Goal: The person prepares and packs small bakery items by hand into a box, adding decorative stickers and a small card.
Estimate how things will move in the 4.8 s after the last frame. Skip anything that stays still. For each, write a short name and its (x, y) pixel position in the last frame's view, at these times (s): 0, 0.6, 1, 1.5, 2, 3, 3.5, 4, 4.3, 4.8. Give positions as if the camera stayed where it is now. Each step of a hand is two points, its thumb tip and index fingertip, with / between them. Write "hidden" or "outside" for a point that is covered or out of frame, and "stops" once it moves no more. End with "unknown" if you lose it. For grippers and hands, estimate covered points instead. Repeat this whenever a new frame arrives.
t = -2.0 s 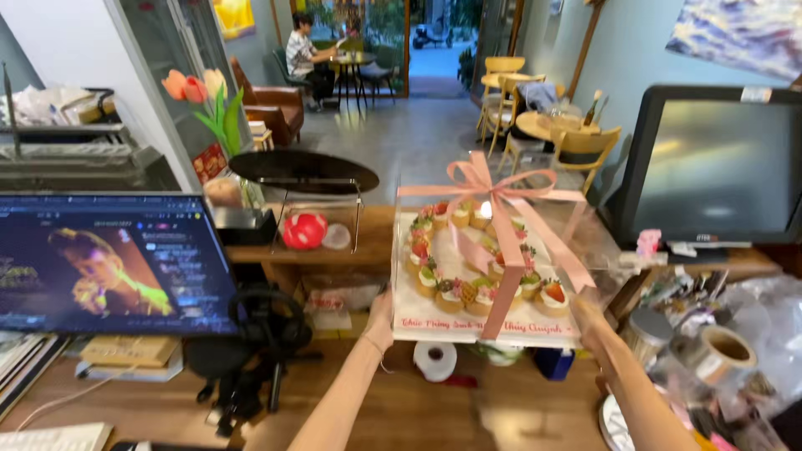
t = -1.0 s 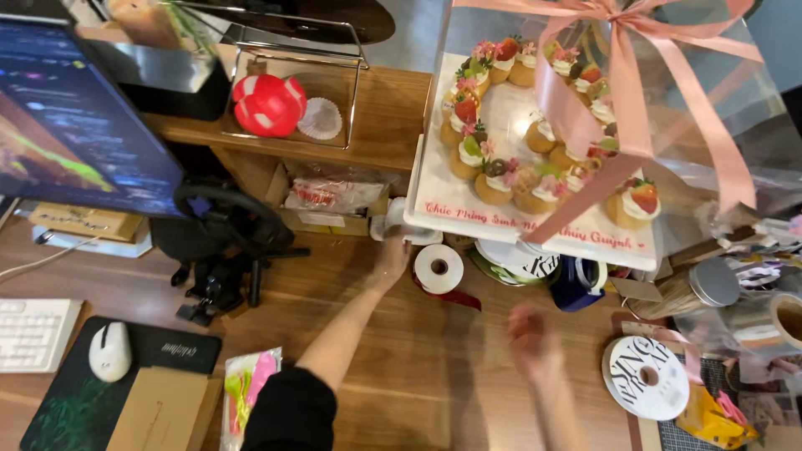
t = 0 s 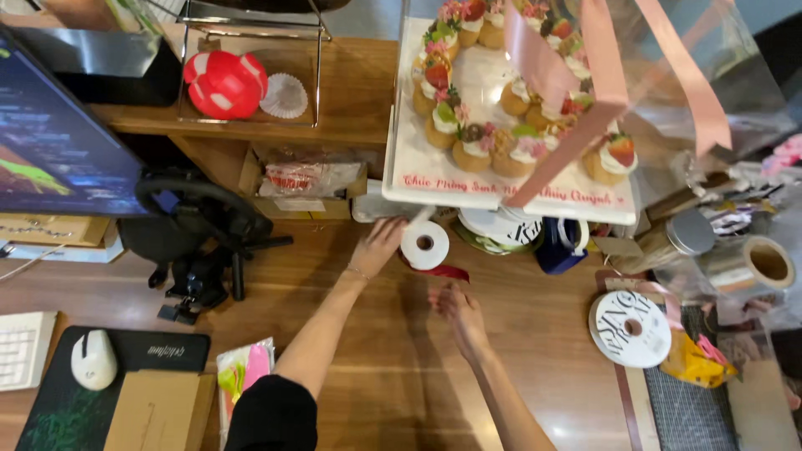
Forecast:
stack of small white paper plates: (411, 218) (445, 276) (470, 337) (479, 348) outside (718, 386) (710, 374) (715, 386) (753, 428) (770, 444)
left hand: (398, 233)/(406, 223) (419, 312)/(431, 306) (391, 215)/(405, 201) (452, 324)/(487, 319) outside/(608, 419) outside/(680, 332) outside/(688, 328) outside/(698, 337) outside/(774, 388) outside
right hand: (453, 284)/(441, 285) (464, 281)/(479, 269) (479, 342)/(482, 327) (486, 346)/(499, 321) outside (759, 423)/(745, 374) (745, 414)/(728, 374) (755, 424)/(738, 382) outside/(782, 439) outside/(789, 444)

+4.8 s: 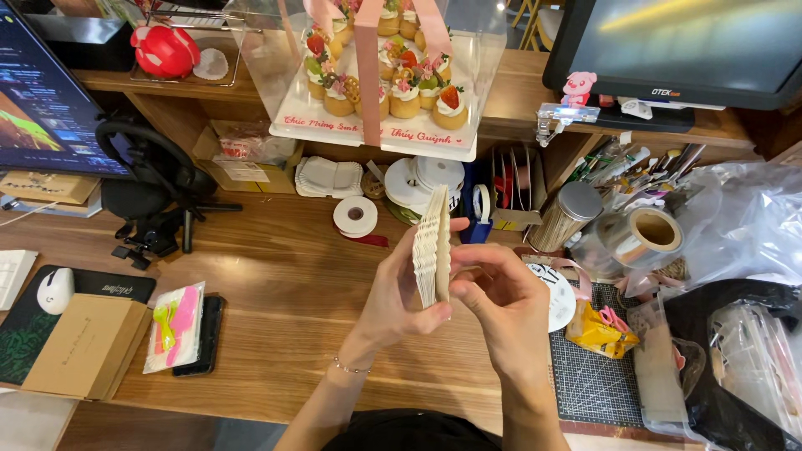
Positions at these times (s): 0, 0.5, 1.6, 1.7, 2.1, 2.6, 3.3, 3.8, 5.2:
stack of small white paper plates: (432, 247) (456, 257) (457, 244) stops
left hand: (453, 305)/(457, 224) (463, 317)/(448, 216) (463, 290)/(445, 219) (464, 291)/(446, 218) (465, 297)/(449, 221) stops
right hand: (450, 283)/(455, 253) (471, 285)/(483, 238) (453, 264)/(474, 223) (454, 264)/(475, 223) (456, 266)/(478, 226) (457, 265)/(475, 228) (480, 262)/(487, 224) (453, 269)/(464, 230) (455, 266)/(465, 227)

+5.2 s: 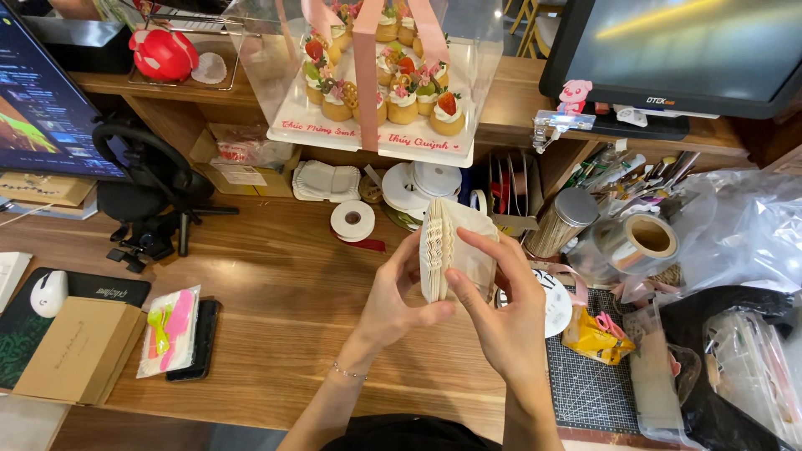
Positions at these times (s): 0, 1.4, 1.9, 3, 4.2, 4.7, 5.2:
stack of small white paper plates: (452, 252) (443, 252) (399, 244) (426, 242) (440, 244) (446, 247) (446, 258)
left hand: (454, 304)/(437, 225) (440, 302)/(432, 238) (409, 272)/(409, 224) (448, 301)/(418, 218) (446, 294)/(424, 220) (444, 305)/(425, 225) (436, 331)/(424, 230)
right hand: (450, 271)/(460, 232) (456, 256)/(491, 215) (407, 334)/(419, 304) (434, 267)/(447, 231) (434, 271)/(445, 238) (431, 274)/(455, 237) (432, 303)/(465, 253)

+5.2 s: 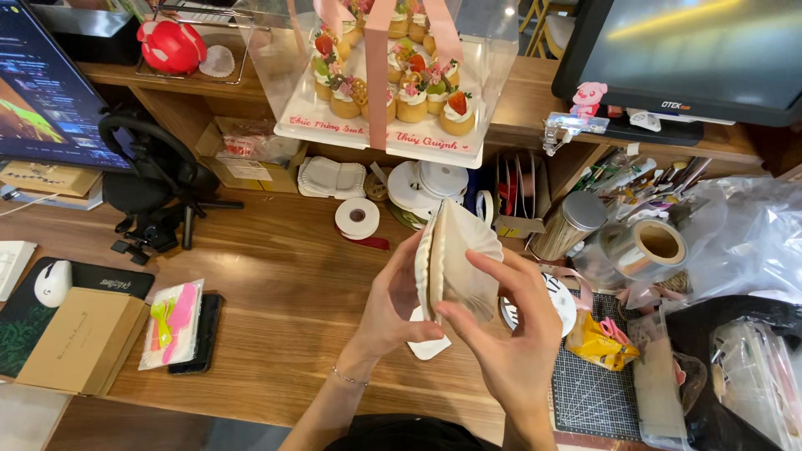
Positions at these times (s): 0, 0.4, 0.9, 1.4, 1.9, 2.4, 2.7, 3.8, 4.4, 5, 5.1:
stack of small white paper plates: (454, 261) (455, 264) (464, 272) (467, 267) (471, 258) (472, 257) (455, 260) (478, 362) (464, 342) (430, 323) (431, 324)
stack of small white paper plates: (427, 338) (427, 338) (427, 338) (427, 338) (427, 338) (427, 338) (427, 338) (428, 330) (398, 329) stops
left hand: (441, 334)/(431, 231) (455, 339)/(423, 227) (462, 352)/(424, 229) (471, 350)/(426, 224) (474, 327)/(437, 225) (471, 327)/(435, 224) (438, 311)/(423, 244) (421, 327)/(408, 308) (388, 324)/(390, 306) (418, 350)/(421, 328) (416, 351)/(422, 329)
right hand: (438, 305)/(473, 256) (450, 326)/(485, 273) (464, 344)/(502, 284) (500, 308)/(546, 284) (468, 295)/(481, 257) (466, 294)/(484, 251) (471, 272)/(480, 245) (484, 391)/(476, 373) (472, 347)/(483, 337) (438, 328)/(452, 316) (440, 324)/(450, 318)

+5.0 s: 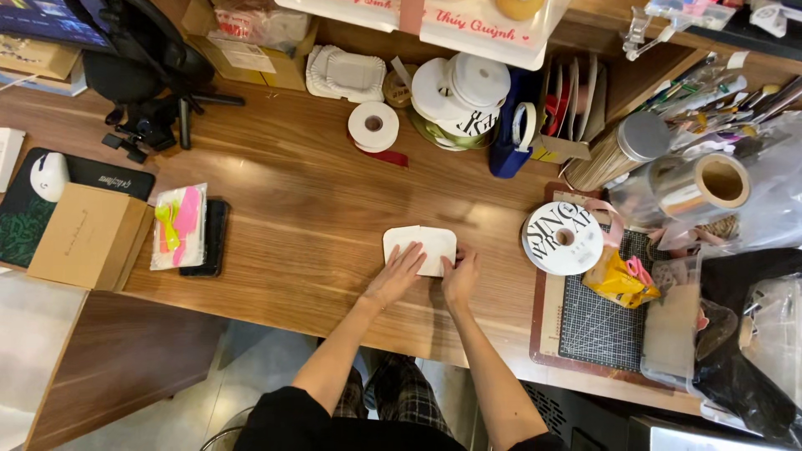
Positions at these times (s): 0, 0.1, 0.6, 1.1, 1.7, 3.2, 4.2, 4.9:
stack of small white paper plates: (436, 251) (437, 250) (428, 254) (427, 254) (424, 256) (407, 244) (414, 239) (411, 236)
stack of small white paper plates: (402, 249) (404, 249) (394, 251) (389, 256) (389, 255) (393, 238) (382, 243) (372, 237)
left hand: (421, 276)/(426, 255) (419, 277)/(427, 256) (410, 281)/(419, 258) (407, 286)/(411, 261) (406, 286)/(411, 263) (398, 267)/(408, 249) (401, 276)/(402, 244) (404, 261)/(398, 229)
right hand: (444, 256)/(460, 245) (446, 252)/(458, 247) (441, 254)/(451, 251) (443, 258)/(453, 257) (437, 259)/(449, 262) (415, 228)/(421, 214) (429, 250)/(440, 237) (423, 247)/(437, 231)

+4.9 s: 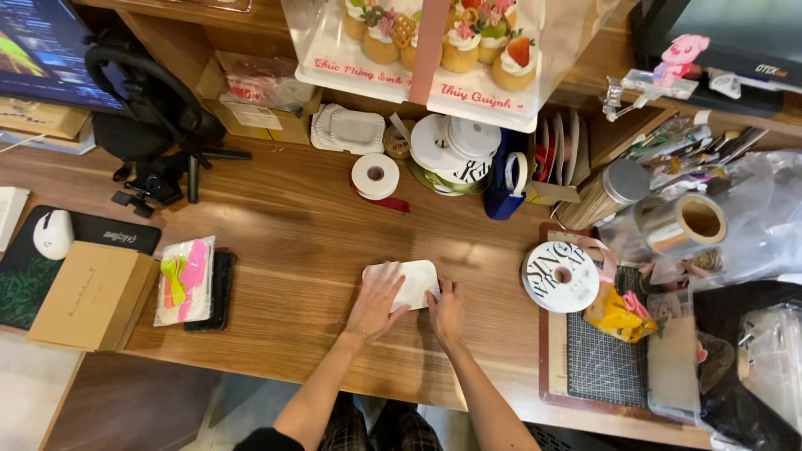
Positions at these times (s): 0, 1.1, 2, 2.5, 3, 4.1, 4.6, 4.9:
stack of small white paper plates: (420, 283) (459, 298) stops
stack of small white paper plates: (382, 286) (370, 282) (370, 282) (370, 282) hidden (336, 270) (322, 274) (330, 281)
brown cardboard box with hinged lid: (89, 296) (89, 296) (273, 287) (411, 333) (408, 318) (339, 266) (339, 254) (339, 254)
left hand: (413, 308)/(406, 276) (279, 318)/(271, 305) (201, 301)/(257, 298) (358, 326)/(351, 343) (304, 287)/(308, 288) (317, 205)/(324, 201) (337, 224)/(336, 205) (357, 321)/(356, 289)
right hand: (428, 292)/(441, 276) (417, 355)/(418, 355) (256, 288)/(282, 274) (453, 317)/(454, 324) (448, 333)/(431, 321) (361, 264)/(364, 254) (459, 285)/(478, 290) (473, 297)/(489, 295)

